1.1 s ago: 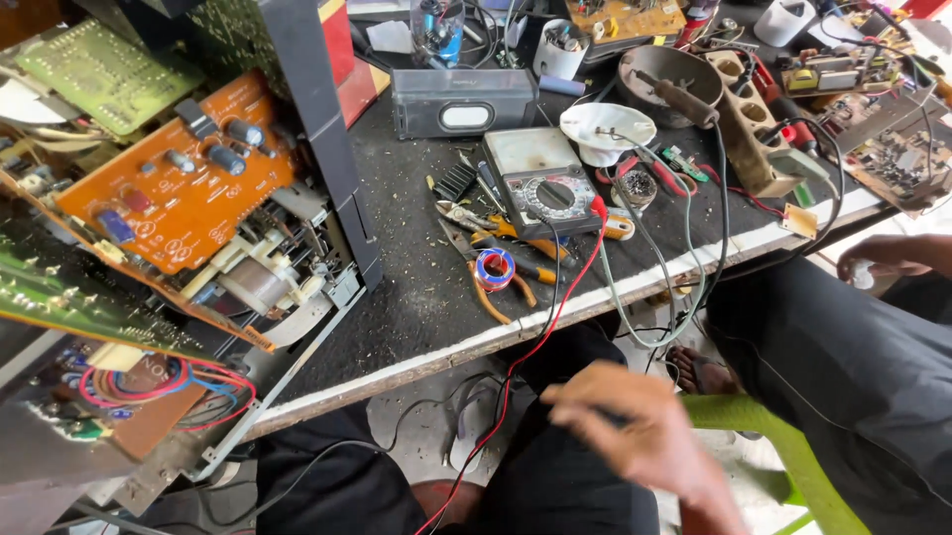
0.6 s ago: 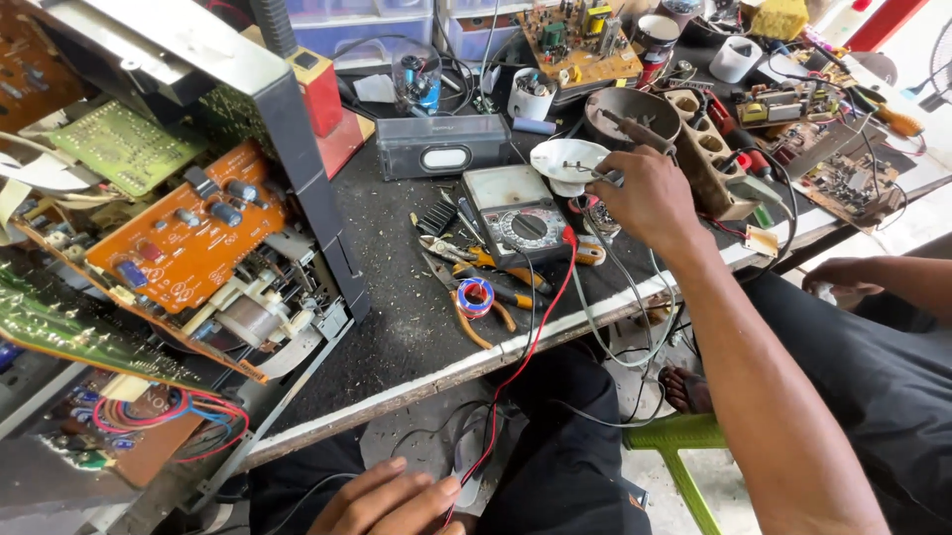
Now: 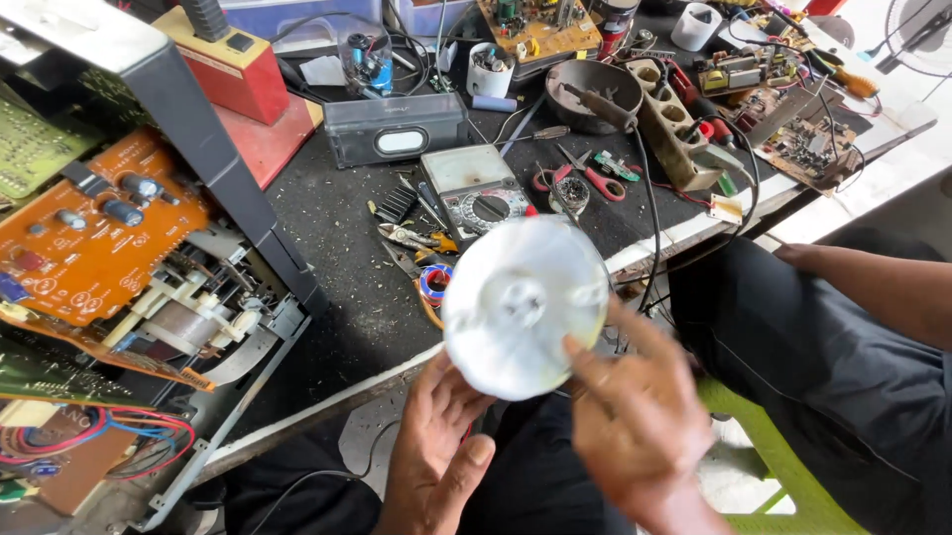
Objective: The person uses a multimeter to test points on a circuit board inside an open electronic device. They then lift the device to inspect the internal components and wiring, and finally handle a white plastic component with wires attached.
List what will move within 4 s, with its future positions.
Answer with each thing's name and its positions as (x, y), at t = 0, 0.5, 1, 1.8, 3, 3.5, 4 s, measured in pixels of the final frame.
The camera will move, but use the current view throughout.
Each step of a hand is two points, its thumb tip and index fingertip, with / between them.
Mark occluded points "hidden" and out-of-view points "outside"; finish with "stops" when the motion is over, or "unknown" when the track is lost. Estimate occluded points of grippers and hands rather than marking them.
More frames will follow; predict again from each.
white plastic lamp socket with wire: (524, 306) (423, 374) (386, 360) (395, 345) (364, 359) (344, 361) (333, 365)
long thin screwdriver: (535, 135) (535, 135) (535, 135) (535, 135) (575, 130) (525, 297) (475, 461)
left hand: (482, 447)/(452, 346) (420, 390)/(421, 336) (393, 378)/(397, 343) (397, 365)/(382, 317) (357, 367)/(368, 322) (286, 361)/(345, 318) (276, 373)/(332, 321)
right hand: (594, 348)/(571, 346) (513, 436)/(524, 408) (615, 357)/(622, 333) (589, 175)/(581, 158) (626, 120)/(617, 112) (689, 406)/(670, 362) (532, 529)/(514, 486)

